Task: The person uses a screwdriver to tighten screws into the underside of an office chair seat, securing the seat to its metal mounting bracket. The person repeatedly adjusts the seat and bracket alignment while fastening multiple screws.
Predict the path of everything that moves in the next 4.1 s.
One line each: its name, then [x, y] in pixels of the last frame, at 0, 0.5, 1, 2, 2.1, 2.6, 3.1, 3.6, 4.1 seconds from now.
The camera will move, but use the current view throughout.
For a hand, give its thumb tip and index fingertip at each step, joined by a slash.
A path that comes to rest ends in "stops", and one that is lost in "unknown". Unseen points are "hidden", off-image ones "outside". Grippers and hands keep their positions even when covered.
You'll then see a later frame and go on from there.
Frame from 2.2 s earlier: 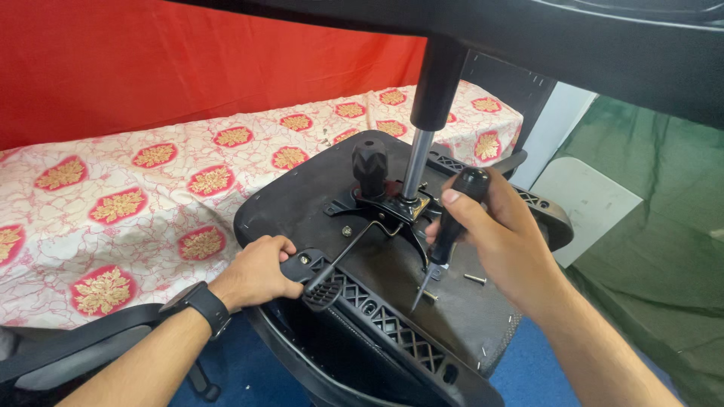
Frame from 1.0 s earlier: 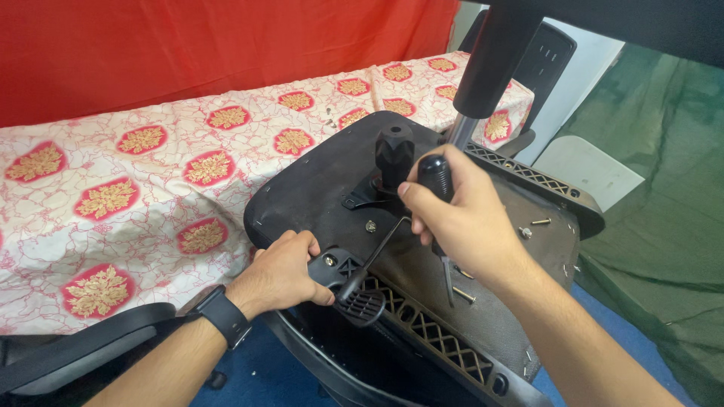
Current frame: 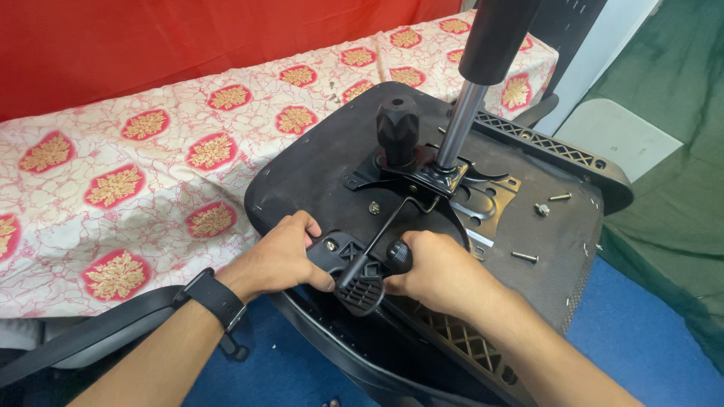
black-handled screwdriver: [399, 257] [423, 260] [449, 268] [348, 214] [342, 215] [333, 240] [332, 246] [334, 238] [337, 213]
left hand: [329, 287]/[316, 236] [326, 285]/[317, 240] [328, 287]/[322, 242] [326, 260]/[320, 242] stops
right hand: [386, 289]/[403, 266] [407, 293]/[419, 286] [419, 297]/[446, 290] [339, 245]/[343, 235] [333, 241]/[334, 232] [329, 256]/[331, 241] [324, 260]/[329, 245] [326, 254]/[330, 246] [317, 237]/[326, 210]

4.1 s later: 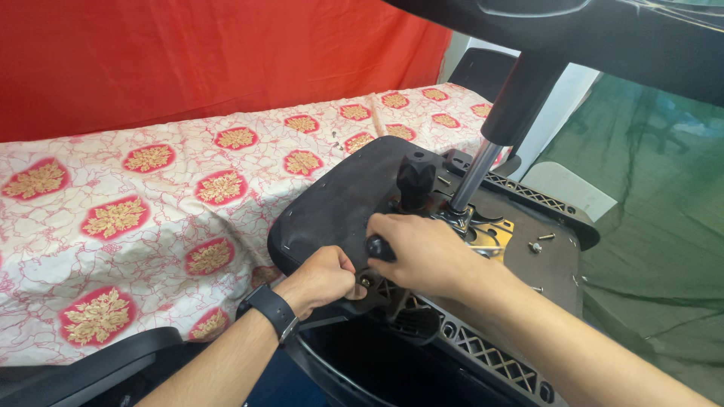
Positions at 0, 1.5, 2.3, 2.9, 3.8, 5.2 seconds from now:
black-handled screwdriver: [382, 248] [493, 292] hidden hidden hidden hidden
silver screw: hidden hidden [365, 259] [362, 270] [356, 271] [362, 265]
right hand: [374, 267]/[379, 244] [522, 268]/[525, 262] [370, 265]/[365, 257] [375, 271]/[373, 264] [366, 272]/[366, 264] [371, 264]/[371, 255]

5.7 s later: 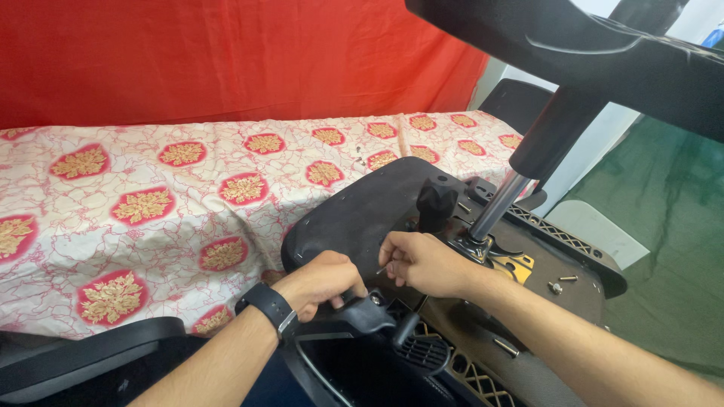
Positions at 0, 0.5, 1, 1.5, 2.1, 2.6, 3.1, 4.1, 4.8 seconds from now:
black lattice chair armrest: [459, 363] [461, 366] [465, 367] [467, 368] [471, 373] [467, 375] stops
left hand: [361, 290]/[354, 289] [362, 282]/[355, 289] [382, 281]/[374, 300] [379, 275]/[373, 297] [387, 290]/[373, 291] [386, 317]/[372, 281] [386, 316]/[366, 292] [379, 319]/[376, 302] [371, 301]/[369, 291]

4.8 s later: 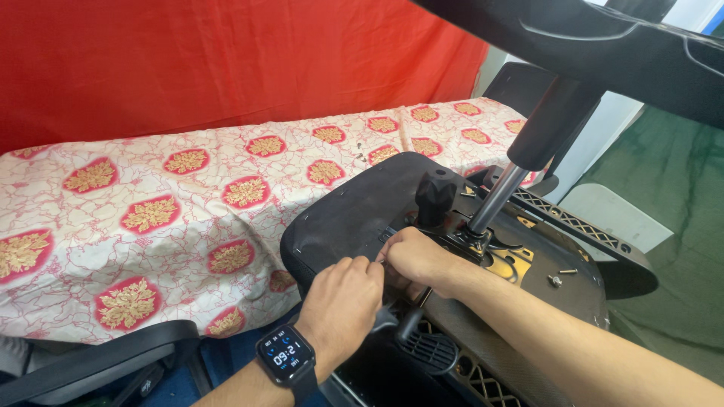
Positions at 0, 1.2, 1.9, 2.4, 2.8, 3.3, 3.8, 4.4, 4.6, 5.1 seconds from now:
black lattice chair armrest: [465, 365] [462, 370] [452, 354] stops
office chair seat with bracket and column: [448, 251] [448, 252] [448, 251] [445, 246] [441, 244] [443, 249] [436, 252] [433, 249] [425, 239] [403, 226]
silver screw: hidden hidden [377, 259] hidden hidden hidden hidden [348, 267] stops
silver screw: hidden hidden hidden hidden hidden [389, 284] hidden hidden hidden [377, 269]
left hand: [371, 293]/[369, 284] [371, 292]/[360, 291] [372, 257]/[368, 269] [355, 252]/[346, 251] [356, 256]/[347, 253] [355, 251]/[347, 254] [349, 264]/[344, 258] [355, 282]/[355, 266] [359, 288]/[348, 267] [348, 264]/[351, 259]
right hand: [394, 259]/[378, 266] [387, 257]/[375, 268] [385, 258]/[377, 269] [396, 274]/[381, 283] [404, 284]/[394, 292] [402, 282]/[392, 285] [394, 267]/[385, 267] [391, 271]/[388, 272] [385, 278]/[383, 282] [382, 270]/[385, 271]

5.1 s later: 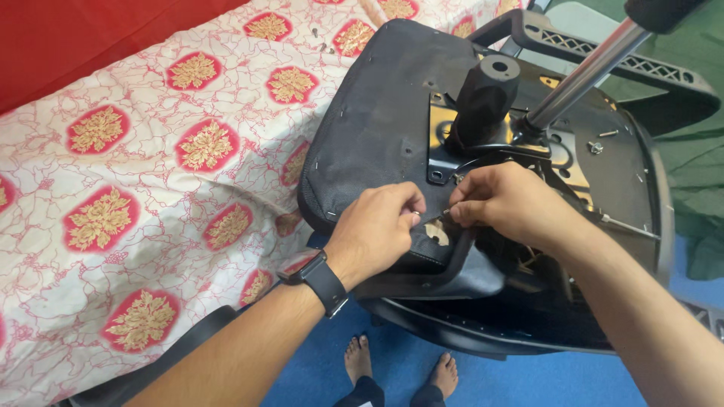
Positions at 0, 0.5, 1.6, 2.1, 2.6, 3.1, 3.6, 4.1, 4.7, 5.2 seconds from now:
office chair seat with bracket and column: [481, 158] [480, 176] [501, 180] stops
silver screw: [415, 214] [425, 241] [430, 243] [424, 242] hidden hidden hidden hidden hidden hidden
silver screw: [445, 213] [447, 230] [439, 242] [440, 234] [435, 243] [435, 250] [438, 253] [437, 251] [443, 241] [448, 233]
left hand: [416, 218]/[417, 210] [419, 233]/[424, 234] [416, 235]/[425, 228] [422, 251]/[418, 236] [421, 253]/[419, 237] [422, 255]/[417, 240] [417, 253]/[417, 240] stops
right hand: [454, 213]/[454, 212] [452, 230]/[450, 223] [445, 242]/[439, 240] [445, 232]/[439, 233] [441, 243]/[434, 240] [441, 246]/[434, 239] [431, 245]/[447, 241] [425, 239]/[450, 240] [433, 243]/[445, 243] [433, 248]/[434, 245]

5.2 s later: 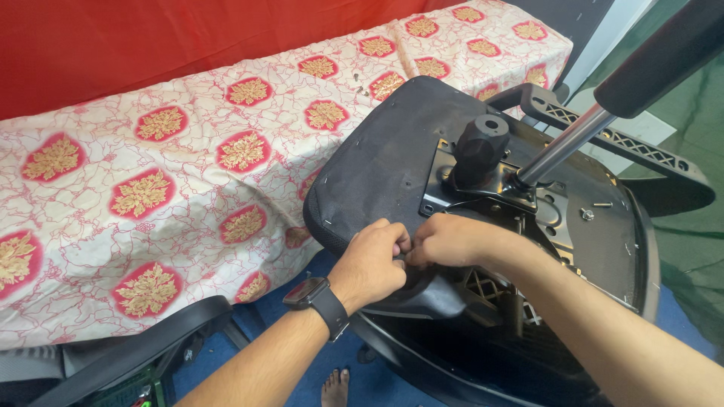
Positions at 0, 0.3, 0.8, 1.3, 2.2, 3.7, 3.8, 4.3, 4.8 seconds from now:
right hand: [415, 261]/[417, 260] [431, 234]/[435, 249] [424, 259]/[422, 269] [419, 257]/[417, 262] [415, 257]/[418, 248] [414, 267]/[430, 261] [413, 269]/[431, 261] [400, 255]/[424, 259] [407, 256]/[431, 260]

